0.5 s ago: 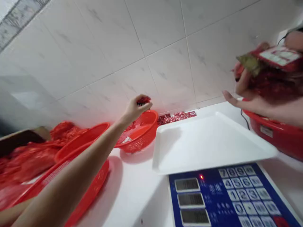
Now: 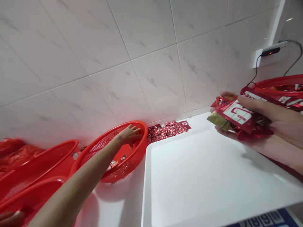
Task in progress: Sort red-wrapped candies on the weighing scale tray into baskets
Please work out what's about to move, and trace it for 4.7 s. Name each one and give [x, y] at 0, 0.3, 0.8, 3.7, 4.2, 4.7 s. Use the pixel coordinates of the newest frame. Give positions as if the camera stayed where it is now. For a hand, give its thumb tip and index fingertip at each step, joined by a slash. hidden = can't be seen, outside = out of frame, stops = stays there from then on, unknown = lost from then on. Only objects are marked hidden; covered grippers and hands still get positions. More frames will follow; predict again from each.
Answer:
handful of red candy packets: [239, 117] [225, 124] [267, 152] hidden outside outside
left hand: [136, 142]/[141, 137] [134, 129]/[137, 121] outside/[235, 123] unknown
right hand: [235, 98]/[226, 96] [218, 111]/[213, 106] [243, 135]/[244, 130] unknown

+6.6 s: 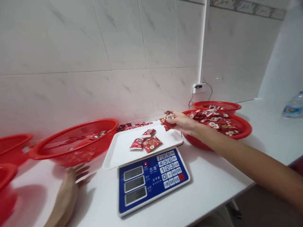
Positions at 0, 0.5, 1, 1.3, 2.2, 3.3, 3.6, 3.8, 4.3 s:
red and gold candy packet: [166, 122] [162, 132] stops
small red candy with white label: [170, 117] [165, 124] [214, 103] hidden hidden hidden hidden hidden hidden
right hand: [166, 121]/[165, 114] [161, 118]/[159, 119] [208, 99]/[208, 99] [179, 109]/[177, 110] [161, 129]/[163, 121] [201, 123]/[203, 117] stops

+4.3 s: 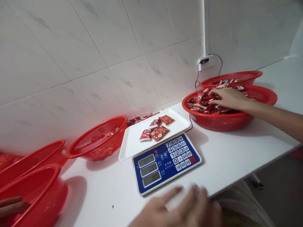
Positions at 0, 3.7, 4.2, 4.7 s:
red packet with yellow lettering: hidden [204, 94] [156, 124] [162, 129]
right hand: [209, 101]/[208, 96] [202, 90]/[203, 84] [153, 124]/[151, 116] [166, 100]/[166, 97]

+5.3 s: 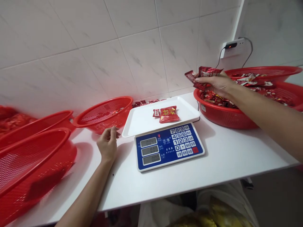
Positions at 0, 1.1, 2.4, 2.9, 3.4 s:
long red and white candy packet: [208, 73] [195, 89] [208, 72] [207, 72] [228, 65]
small dark red candy packet: [191, 76] [176, 102] stops
small shiny red candy: [201, 86] [184, 105] [183, 108] stops
right hand: [194, 82]/[195, 77] [184, 93]/[176, 93] [194, 74]/[190, 75] [195, 71]/[189, 75] [227, 69]/[222, 65]

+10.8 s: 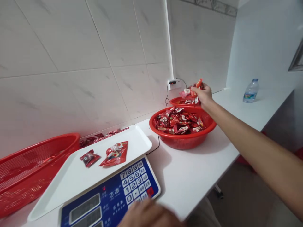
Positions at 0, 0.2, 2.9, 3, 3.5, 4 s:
bunch of red and orange candies: [193, 92] [201, 100] [191, 100] [172, 98] [156, 102] [178, 104]
right hand: [190, 90]/[194, 87] [198, 99]/[203, 96] [183, 103]/[184, 99] [165, 105]/[165, 100] [152, 106]/[151, 105] [174, 105]/[174, 104]

